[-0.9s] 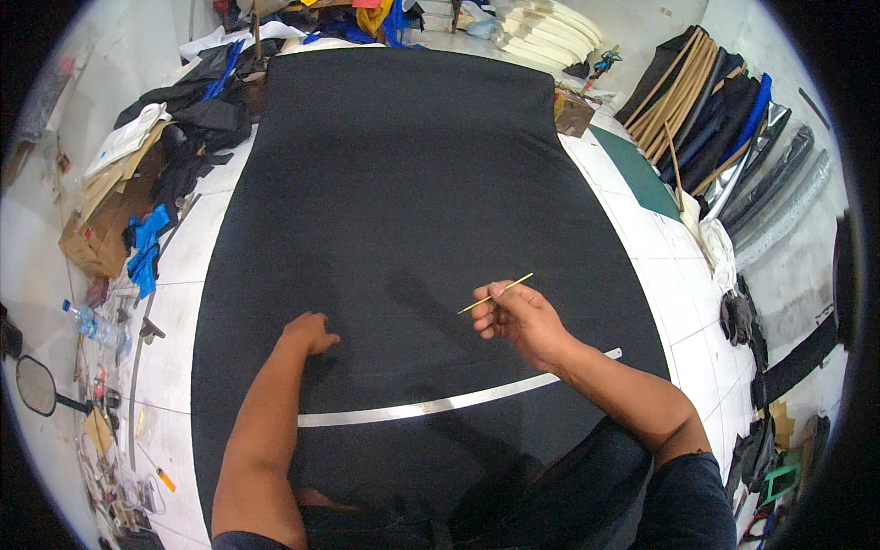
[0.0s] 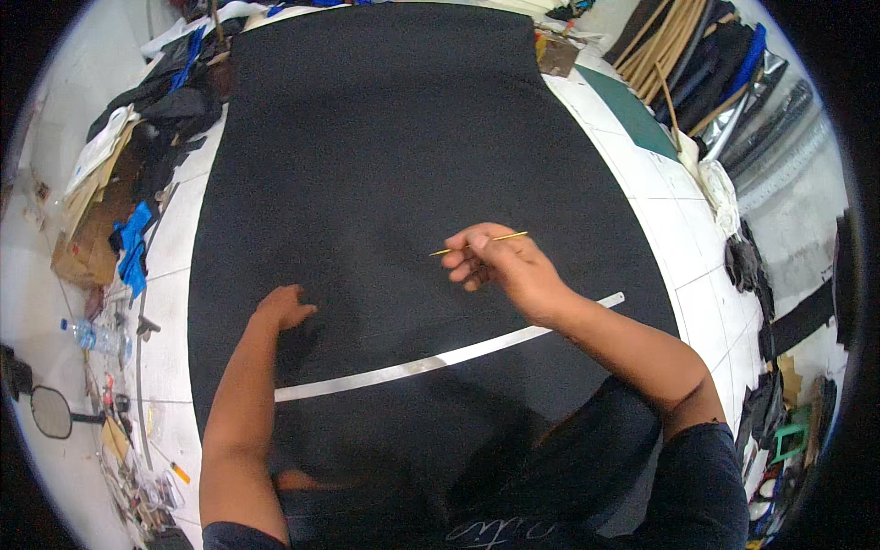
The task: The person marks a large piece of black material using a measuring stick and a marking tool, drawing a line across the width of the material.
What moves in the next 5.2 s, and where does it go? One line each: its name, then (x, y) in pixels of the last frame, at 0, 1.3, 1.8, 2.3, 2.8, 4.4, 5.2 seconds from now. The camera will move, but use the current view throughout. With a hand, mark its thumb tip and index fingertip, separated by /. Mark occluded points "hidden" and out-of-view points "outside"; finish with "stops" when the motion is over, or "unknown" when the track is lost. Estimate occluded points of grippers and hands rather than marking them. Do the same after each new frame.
thin yellow marking pen: (478, 243) (445, 334) (442, 321) (383, 316) hidden (187, 325) (214, 382)
left hand: (313, 309)/(300, 290) (265, 298)/(259, 310) (255, 462)/(247, 468) (238, 462)/(232, 485) (248, 462)/(241, 485) (253, 461)/(242, 485) unknown
right hand: (471, 236)/(447, 249) (441, 345)/(423, 347) (436, 330)/(423, 330) (380, 327)/(379, 328) (517, 419)/(516, 377) (181, 335)/(179, 331) (212, 390)/(212, 386)

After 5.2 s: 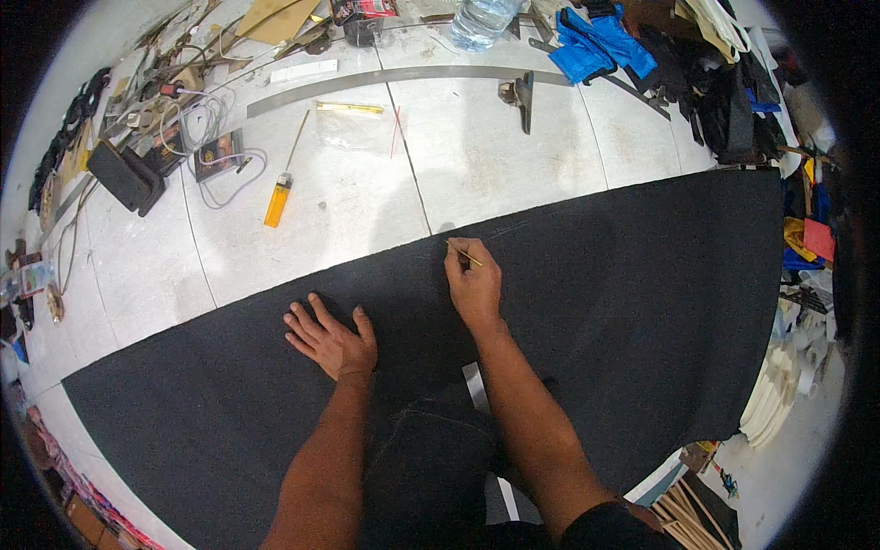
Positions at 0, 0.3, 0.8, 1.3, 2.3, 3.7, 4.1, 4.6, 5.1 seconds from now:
thin yellow marking pen: (465, 253) (483, 251) (479, 257) (520, 235) (530, 236) (399, 293) (435, 272) hidden hidden
right hand: (452, 249)/(455, 243) (468, 248)/(472, 242) (471, 247)/(474, 244) (499, 229)/(502, 229) (514, 231)/(516, 232) (397, 284)/(400, 274) (410, 278)/(411, 268) (410, 275)/(411, 267) (508, 285)/(504, 270)

